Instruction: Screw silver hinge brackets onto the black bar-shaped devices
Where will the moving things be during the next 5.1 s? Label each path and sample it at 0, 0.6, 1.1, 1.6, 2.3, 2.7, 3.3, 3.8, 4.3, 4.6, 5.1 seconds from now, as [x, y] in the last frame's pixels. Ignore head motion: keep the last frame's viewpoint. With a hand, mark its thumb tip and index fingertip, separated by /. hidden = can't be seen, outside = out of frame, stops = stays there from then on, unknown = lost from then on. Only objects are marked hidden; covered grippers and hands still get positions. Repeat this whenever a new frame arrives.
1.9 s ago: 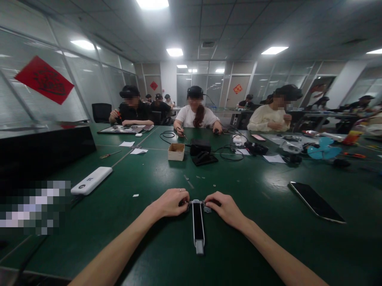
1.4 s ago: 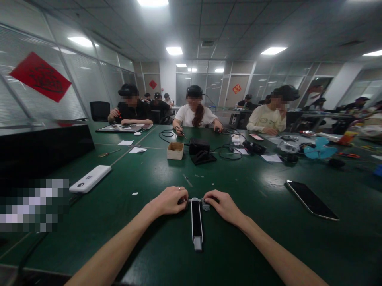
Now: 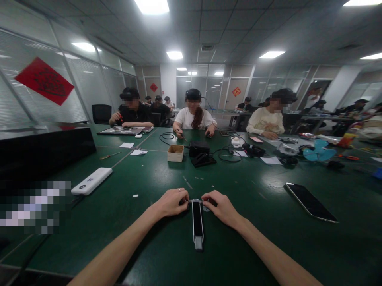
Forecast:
right hand: [205, 202]/[201, 199] [214, 189]/[209, 186] [214, 197]/[212, 197] [207, 203]/[205, 202] [207, 202]/[205, 204] stops

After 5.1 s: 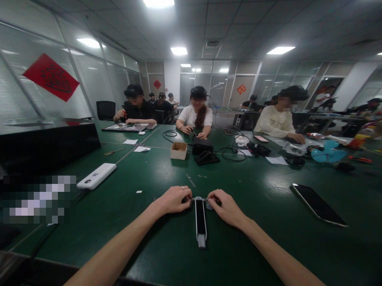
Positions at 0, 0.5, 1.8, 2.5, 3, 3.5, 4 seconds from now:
left hand: [190, 201]/[191, 201] [190, 201]/[191, 201] [190, 201]/[190, 200] [185, 183]/[186, 184] [188, 199]/[191, 199] stops

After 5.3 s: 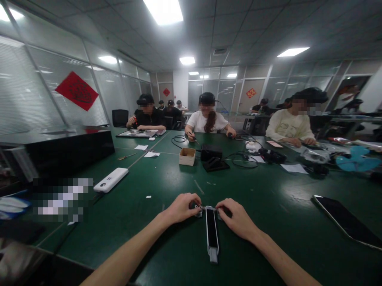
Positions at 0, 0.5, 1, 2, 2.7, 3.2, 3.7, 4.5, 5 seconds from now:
black bar-shaped device with silver edges: [212, 232] [212, 230] [212, 231] [212, 232] [212, 230] [212, 231] [212, 230] [269, 185] hidden
silver hinge bracket: [220, 214] [220, 212] [220, 214] [220, 214] [220, 214] [220, 214] [220, 212] [255, 182] [273, 181]
left hand: [200, 209]/[201, 205] [200, 208]/[201, 205] [201, 207]/[202, 204] [200, 209]/[203, 202] [201, 202]/[203, 201] stops
right hand: [220, 209]/[216, 210] [220, 208]/[217, 210] [221, 208]/[217, 209] [220, 208]/[217, 210] [220, 208]/[217, 209] [220, 208]/[217, 209] [219, 208]/[215, 206] [268, 192]/[264, 189] [279, 181]/[275, 177]

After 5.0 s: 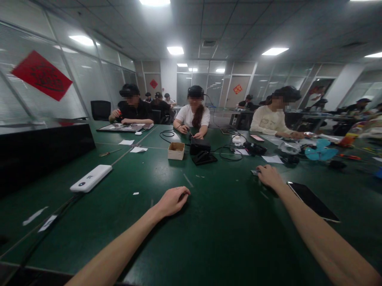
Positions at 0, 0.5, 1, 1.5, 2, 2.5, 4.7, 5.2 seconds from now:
right hand: [259, 172]/[256, 168] [261, 174]/[255, 169] [261, 177]/[253, 168] [260, 177]/[254, 169] [260, 178]/[253, 170] [260, 172]/[269, 171] [261, 171]/[271, 170] [261, 173]/[267, 176]

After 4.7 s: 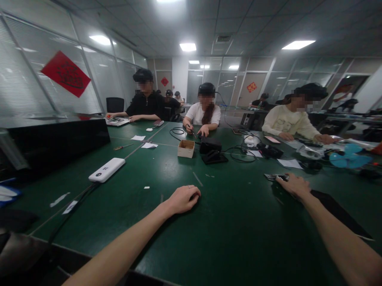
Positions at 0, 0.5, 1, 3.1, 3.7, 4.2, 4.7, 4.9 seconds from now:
black bar-shaped device with silver edges: [285, 180] [283, 178] hidden [291, 189] [209, 219] stops
right hand: [277, 175]/[288, 174] [277, 176]/[283, 181] unknown

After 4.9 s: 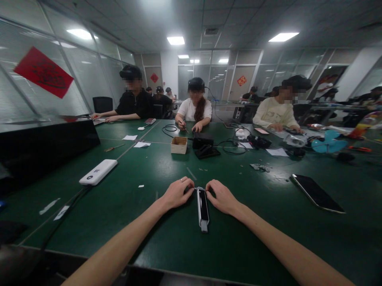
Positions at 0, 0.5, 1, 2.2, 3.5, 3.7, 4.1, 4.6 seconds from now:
silver hinge bracket: [255, 166] [255, 166] [255, 166] [255, 166] [254, 166] [248, 169] [227, 181] [226, 185]
silver hinge bracket: [264, 168] [264, 168] [264, 168] [264, 168] hidden hidden [234, 184] [236, 189]
right hand: [207, 191]/[206, 192] [207, 190]/[207, 191] [207, 191]/[207, 192] [207, 191]/[206, 191] [253, 159]/[260, 158] [244, 161]/[246, 159] [226, 184]/[222, 174] [253, 168]/[257, 165]

